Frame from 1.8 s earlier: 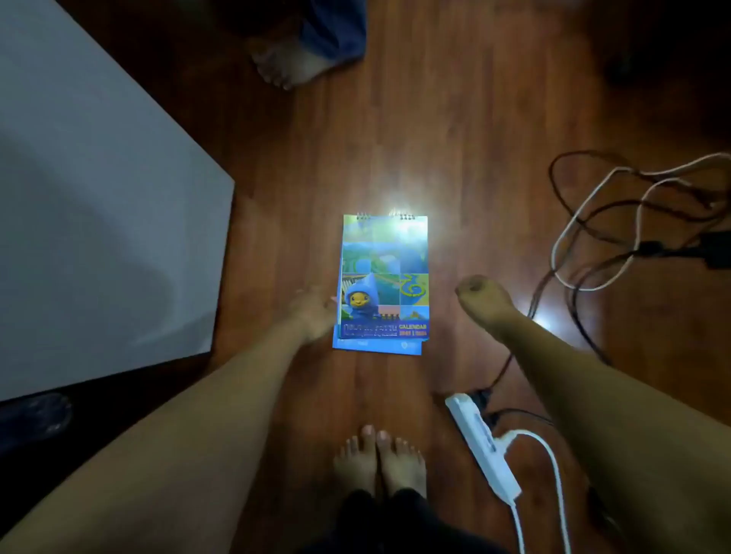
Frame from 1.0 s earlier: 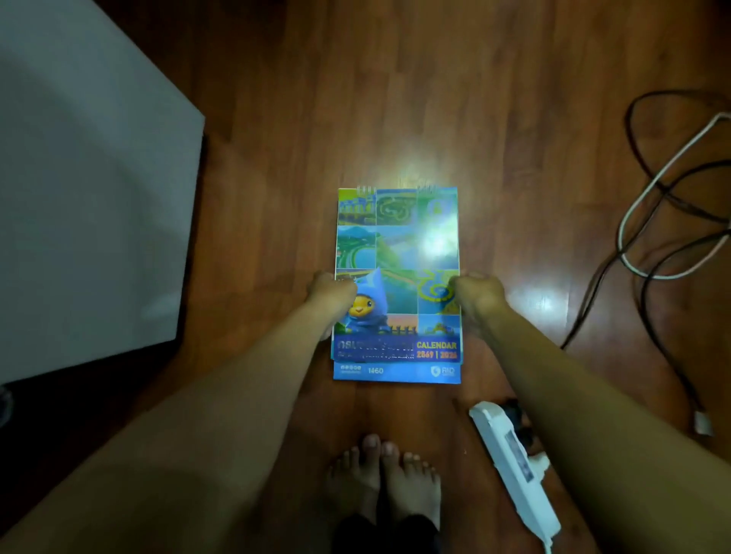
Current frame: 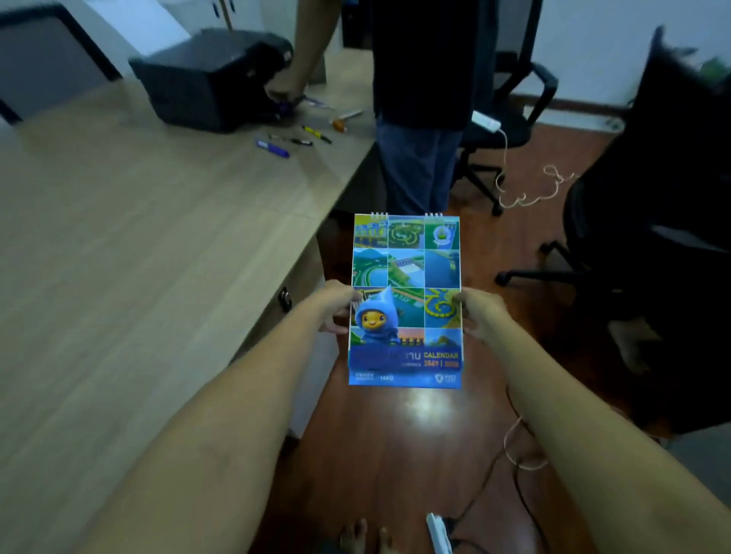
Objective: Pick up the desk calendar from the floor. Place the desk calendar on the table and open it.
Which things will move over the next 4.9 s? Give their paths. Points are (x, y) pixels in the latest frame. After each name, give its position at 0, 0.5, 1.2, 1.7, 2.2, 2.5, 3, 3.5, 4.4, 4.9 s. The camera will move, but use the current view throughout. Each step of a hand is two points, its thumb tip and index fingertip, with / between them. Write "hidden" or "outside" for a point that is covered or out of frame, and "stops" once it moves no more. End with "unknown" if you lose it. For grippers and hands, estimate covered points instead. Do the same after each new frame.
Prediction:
blue spiral-bound desk calendar: (405, 299) (190, 240) outside outside outside outside outside outside outside outside
left hand: (360, 297)/(360, 300) (126, 263)/(120, 264) outside outside outside outside outside outside outside outside
right hand: (450, 304)/(447, 297) (246, 218)/(243, 210) outside outside outside outside outside outside outside outside

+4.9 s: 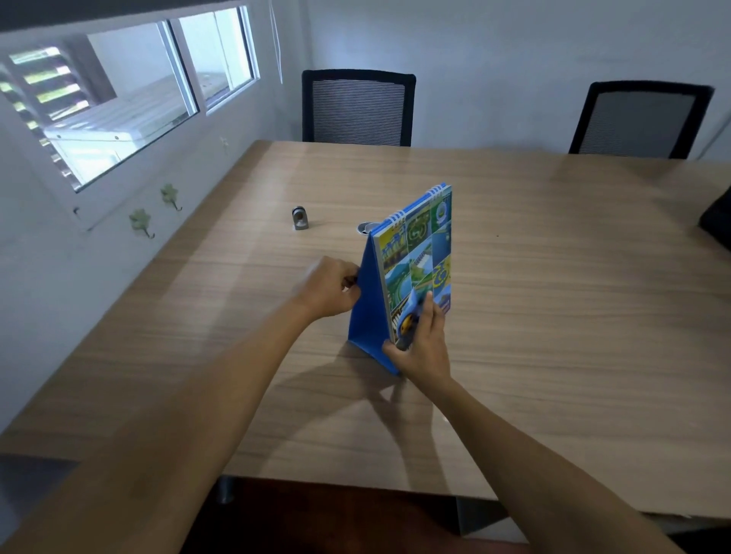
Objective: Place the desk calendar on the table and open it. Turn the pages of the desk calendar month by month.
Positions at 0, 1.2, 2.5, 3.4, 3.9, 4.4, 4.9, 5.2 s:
left hand: (358, 285)/(363, 284) (357, 265)/(356, 269) (352, 282)/(345, 285) (321, 139)/(362, 171) (370, 183)/(365, 212) (362, 232)/(373, 241) (352, 256)/(351, 258) (350, 167)/(369, 170)
right hand: (382, 341)/(429, 291) (471, 273)/(442, 268) (453, 291)/(465, 301) (498, 177)/(464, 177) (450, 209)/(459, 186) (447, 269)/(440, 265) (461, 262)/(455, 267) (511, 171)/(464, 180)

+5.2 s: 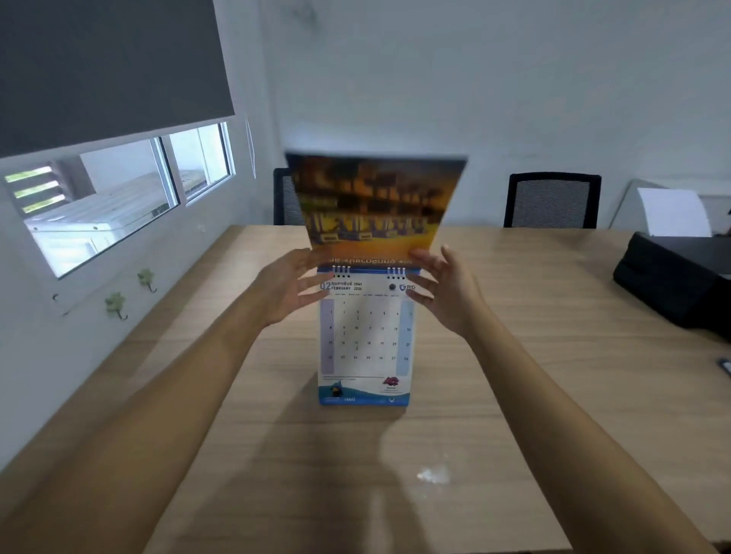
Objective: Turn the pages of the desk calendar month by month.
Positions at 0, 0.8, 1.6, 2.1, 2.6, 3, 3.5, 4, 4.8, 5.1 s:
blue spiral-bound desk calendar: (365, 331) (366, 337) (367, 349) (366, 334) (365, 333) (365, 337) (366, 342) (369, 349) (367, 334) (367, 335)
left hand: (315, 249)/(331, 250) (331, 298)/(316, 299) (314, 323)/(318, 326) (300, 256)/(322, 260) (330, 268)/(330, 284) (307, 297)/(313, 304) (319, 316)/(321, 329) (317, 316)/(316, 325) (327, 264)/(338, 255) (325, 280)/(332, 258)
right hand: (440, 248)/(406, 255) (410, 315)/(413, 305) (412, 321)/(428, 313) (442, 262)/(424, 263) (394, 296)/(403, 261) (407, 315)/(433, 295) (409, 326)/(408, 323) (421, 329)/(426, 334) (393, 265)/(395, 254) (387, 291)/(399, 266)

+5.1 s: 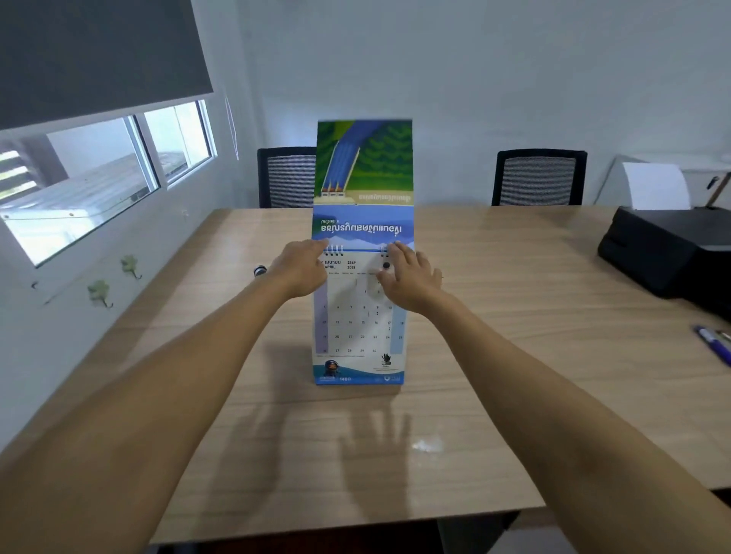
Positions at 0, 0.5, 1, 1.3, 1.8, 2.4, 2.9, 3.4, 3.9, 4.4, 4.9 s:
blue spiral-bound desk calendar: (360, 313) (360, 316) (361, 317) (365, 326) (362, 315) (361, 315) (362, 316) (363, 328) (362, 312) stops
left hand: (316, 260)/(322, 237) (320, 266)/(321, 240) (317, 301)/(326, 305) (308, 300)/(305, 301) (292, 240)/(312, 248) (327, 268)/(319, 245) (335, 288)/(328, 295) (309, 300)/(305, 303) (322, 224)/(339, 235) (345, 276)/(323, 242) (338, 307)/(308, 267)
right hand: (379, 268)/(390, 243) (381, 276)/(394, 242) (391, 311)/(396, 301) (409, 300)/(411, 304) (422, 242)/(409, 240) (392, 267)/(394, 240) (394, 302)/(397, 290) (416, 297)/(418, 300) (402, 237)/(397, 227) (388, 259)/(396, 238) (388, 309)/(404, 275)

